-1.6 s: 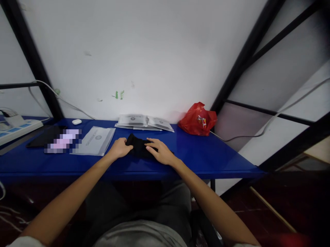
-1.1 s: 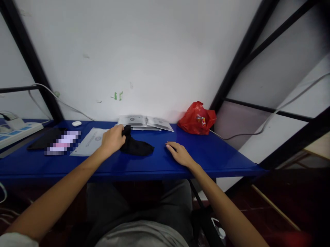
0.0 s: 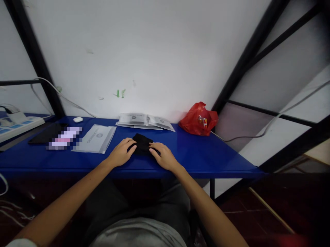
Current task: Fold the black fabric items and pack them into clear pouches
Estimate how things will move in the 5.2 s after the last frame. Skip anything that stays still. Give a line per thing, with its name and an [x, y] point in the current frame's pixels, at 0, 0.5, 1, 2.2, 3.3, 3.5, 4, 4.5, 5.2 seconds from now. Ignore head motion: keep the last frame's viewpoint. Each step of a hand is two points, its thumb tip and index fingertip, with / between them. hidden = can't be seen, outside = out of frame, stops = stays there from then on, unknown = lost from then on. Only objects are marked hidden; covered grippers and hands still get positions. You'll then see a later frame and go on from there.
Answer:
black fabric garment: [142, 144] [146, 144] [167, 140] [180, 141] [176, 140] [175, 141] [174, 143] [172, 142] [170, 141]
frosted clear pouch with logo: [96, 139] [96, 139] [94, 138] [151, 143] [143, 138] [142, 139] [138, 138] stops
left hand: [135, 146]/[138, 143] [135, 146]/[139, 143] [117, 141]/[117, 138] [139, 141]/[141, 142] [132, 143]/[135, 142] [131, 143]/[135, 142] [128, 142]/[132, 141] stops
right hand: [150, 150]/[147, 147] [151, 146]/[148, 138] [166, 144]/[164, 139] [148, 153]/[140, 149] [176, 145]/[182, 145] [173, 151]/[178, 144] [174, 154]/[173, 143] [175, 150]/[173, 139] [174, 147]/[171, 137]

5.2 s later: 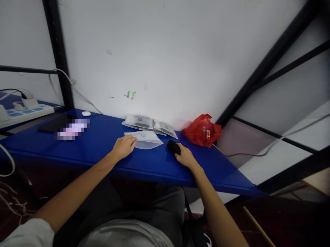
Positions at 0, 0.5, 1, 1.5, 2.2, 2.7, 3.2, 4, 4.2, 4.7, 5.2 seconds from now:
black fabric garment: [174, 148] [174, 147] [167, 148] [147, 150] [148, 148] [148, 147] hidden hidden hidden [153, 141] hidden
frosted clear pouch with logo: [144, 140] [144, 140] [142, 138] [142, 136] [151, 141] [149, 142] [147, 144] [147, 143] [147, 142] [146, 140] [147, 144]
left hand: [134, 142]/[137, 142] [134, 141]/[136, 141] [133, 140]/[134, 141] [139, 142]/[140, 143] [149, 144]/[152, 146] [141, 144]/[144, 143] [138, 149]/[141, 148] [133, 149]/[135, 153] [135, 144]/[137, 148] [137, 132]/[139, 136] [141, 134]/[143, 138]
right hand: [176, 154]/[175, 143] [181, 154]/[173, 143] [176, 158]/[165, 142] [158, 158]/[146, 145] [150, 145]/[146, 140] [146, 151]/[145, 140] [155, 156]/[152, 147] [156, 161]/[153, 156] [156, 158]/[153, 154] [157, 150]/[156, 148] [152, 141]/[149, 141]

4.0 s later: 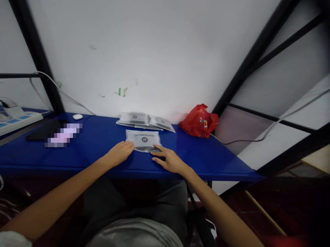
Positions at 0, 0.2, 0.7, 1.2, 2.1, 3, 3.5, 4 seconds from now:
left hand: [129, 149]/[132, 152] [130, 144]/[133, 147] [130, 131]/[133, 135] [134, 132]/[137, 136] [136, 136]/[139, 137] [131, 137]/[132, 139] [136, 139]/[138, 141] [129, 139]/[131, 138]
right hand: [154, 159]/[150, 153] [153, 155]/[150, 152] [153, 147]/[152, 145] [146, 138]/[144, 138] [138, 135]/[136, 136] [153, 138]/[150, 141] [147, 140]/[144, 143] [161, 143]/[158, 142]

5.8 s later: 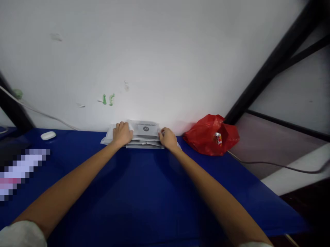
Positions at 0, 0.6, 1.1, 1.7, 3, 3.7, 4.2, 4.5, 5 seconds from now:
frosted clear pouch with logo: [145, 130] [146, 131] [146, 132] [144, 133] [144, 133] [144, 133] [142, 131] [143, 131] [142, 140]
left hand: [131, 130]/[130, 126] [145, 136]/[143, 126] [142, 138]/[139, 128] [127, 162]/[125, 152] [116, 165]/[116, 157] stops
right hand: [160, 132]/[159, 131] [147, 139]/[148, 128] [149, 139]/[149, 129] [151, 161]/[153, 153] [154, 165]/[154, 158] [157, 161]/[155, 155] [148, 144]/[147, 140] [147, 143]/[144, 138] [145, 154]/[142, 153]

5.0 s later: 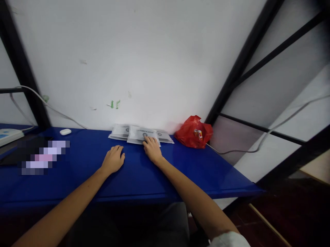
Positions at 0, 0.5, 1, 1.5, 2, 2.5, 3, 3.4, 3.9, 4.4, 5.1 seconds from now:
frosted clear pouch with logo: [143, 135] [138, 152] [132, 151] [127, 152] [128, 152] [132, 151] [135, 158] [133, 161] [137, 164] [137, 169] [100, 160]
left hand: [124, 153]/[124, 148] [133, 161]/[134, 162] [118, 156]/[120, 157] [137, 166]/[138, 163] [132, 162]/[134, 162] [109, 154]/[111, 155] [129, 159]/[129, 154] [134, 149]/[127, 153] [128, 151]/[125, 148] [119, 154]/[119, 156] [119, 154]/[112, 150]
right hand: [145, 145]/[142, 145] [143, 162]/[140, 162] [149, 159]/[146, 158] [143, 162]/[140, 164] [144, 162]/[141, 164] [153, 155]/[150, 157] [153, 159]/[152, 156] [148, 158]/[148, 157] [143, 161]/[140, 158] [144, 161]/[142, 157] [161, 156]/[159, 151]

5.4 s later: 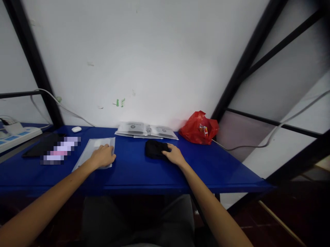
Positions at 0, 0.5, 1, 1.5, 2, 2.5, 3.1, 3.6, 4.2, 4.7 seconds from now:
black fabric garment: [157, 150] [151, 149] [151, 149] [151, 150] [152, 153] [145, 155] [146, 154] [145, 154] [148, 161] [147, 151]
left hand: [114, 153]/[113, 152] [133, 147]/[130, 143] [137, 151]/[142, 144] [158, 157]/[148, 152] [152, 155]/[152, 156] [137, 150]/[131, 147] [123, 148]/[123, 144] [129, 148]/[129, 147] [132, 156]/[130, 156] [131, 157]/[130, 151]
right hand: [163, 151]/[161, 148] [170, 149]/[171, 145] [171, 151]/[172, 147] [171, 151]/[172, 147] [171, 151]/[172, 147] [167, 148]/[166, 146] [169, 153]/[163, 148] [162, 149]/[162, 147] [166, 154]/[169, 158] [159, 153]/[157, 150]

